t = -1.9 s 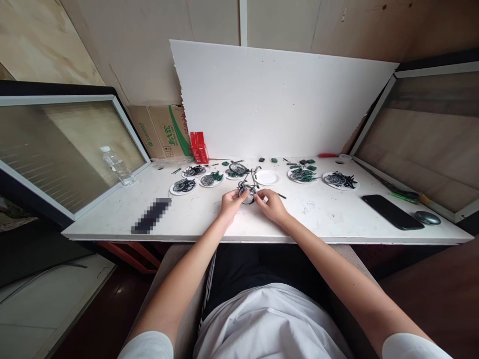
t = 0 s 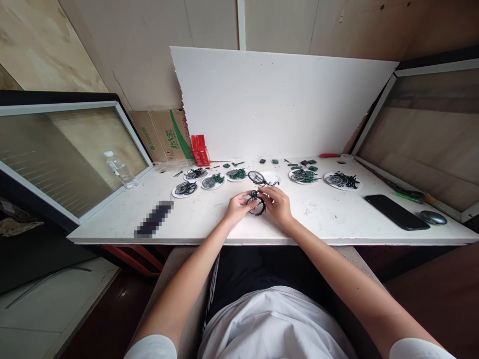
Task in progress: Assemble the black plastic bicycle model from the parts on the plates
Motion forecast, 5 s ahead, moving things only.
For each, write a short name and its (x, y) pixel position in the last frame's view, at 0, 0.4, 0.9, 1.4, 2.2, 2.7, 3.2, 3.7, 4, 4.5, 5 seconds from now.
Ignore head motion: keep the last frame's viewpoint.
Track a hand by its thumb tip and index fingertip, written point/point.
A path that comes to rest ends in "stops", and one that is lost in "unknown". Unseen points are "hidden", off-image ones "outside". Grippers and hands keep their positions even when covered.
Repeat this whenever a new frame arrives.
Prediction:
black plastic bicycle model: (257, 192) (258, 192) (258, 193) (257, 192) (258, 193) (258, 194) (258, 194) (251, 188) (247, 185) (240, 181) (236, 168)
left hand: (259, 201)/(255, 192) (260, 203)/(254, 193) (259, 203)/(255, 192) (260, 201)/(258, 197) (260, 201)/(260, 200) (261, 202)/(260, 201) (260, 202)/(260, 199) (253, 195)/(246, 188) (250, 193)/(243, 187) (242, 189)/(240, 190) (243, 175)/(240, 177)
right hand: (261, 194)/(256, 189) (259, 195)/(256, 191) (259, 195)/(256, 192) (259, 194)/(256, 191) (259, 195)/(255, 192) (259, 195)/(255, 191) (259, 194)/(255, 191) (260, 192)/(261, 190) (262, 191)/(262, 190) (269, 192)/(265, 193) (266, 198)/(263, 199)

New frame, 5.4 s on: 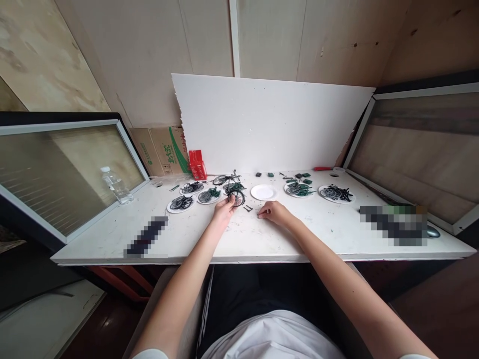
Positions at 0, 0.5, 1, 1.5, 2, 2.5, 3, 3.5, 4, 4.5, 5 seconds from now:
black plastic bicycle model: (231, 188) (233, 194) (234, 194) (235, 194) (237, 194) (237, 196) (236, 195) (233, 195) (233, 197) (236, 200) (237, 200)
left hand: (237, 195)/(234, 197) (238, 200)/(235, 202) (239, 201)/(236, 202) (240, 202)/(238, 202) (242, 203)/(240, 203) (243, 205)/(242, 205) (244, 205)/(241, 204) (245, 205)/(241, 204) (248, 206)/(243, 203) (251, 209)/(246, 206) (251, 209)/(247, 207)
right hand: (261, 216)/(258, 216) (262, 214)/(260, 217) (260, 214)/(260, 217) (262, 214)/(261, 217) (259, 209)/(256, 211) (253, 210)/(251, 213) (257, 207)/(254, 208) (261, 207)/(256, 205) (259, 206)/(258, 206) (256, 210)/(257, 211) (256, 207)/(258, 211)

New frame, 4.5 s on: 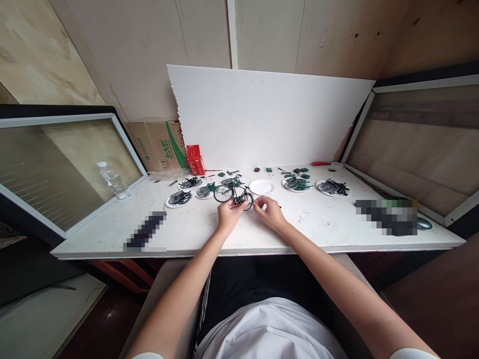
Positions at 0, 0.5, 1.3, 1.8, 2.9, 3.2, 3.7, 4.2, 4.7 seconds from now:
left hand: (249, 203)/(243, 201) (249, 203)/(245, 202) (250, 204)/(245, 198) (251, 204)/(247, 200) (252, 206)/(248, 201) (248, 202)/(243, 199) (240, 198)/(236, 198) stops
right hand: (254, 204)/(254, 206) (254, 201)/(255, 205) (254, 199)/(256, 205) (253, 200)/(256, 207) (253, 200)/(256, 208) (261, 193)/(261, 201) (255, 213)/(253, 196) (253, 217)/(247, 202) (252, 217)/(247, 203)

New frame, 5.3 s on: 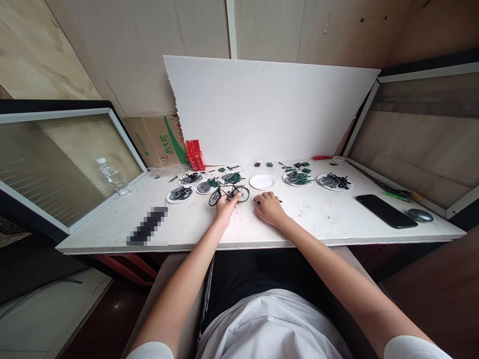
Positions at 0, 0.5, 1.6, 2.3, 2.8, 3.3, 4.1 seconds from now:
black plastic bicycle model: (228, 194) (229, 194) (229, 194) (229, 194) (238, 197) stops
left hand: (242, 193)/(237, 194) (242, 193)/(237, 194) (242, 193)/(237, 193) (242, 193)/(237, 194) (253, 200)/(247, 197) stops
right hand: (257, 206)/(255, 199) (256, 209)/(250, 195) (255, 206)/(246, 198) (260, 206)/(250, 206) (257, 196)/(258, 196) stops

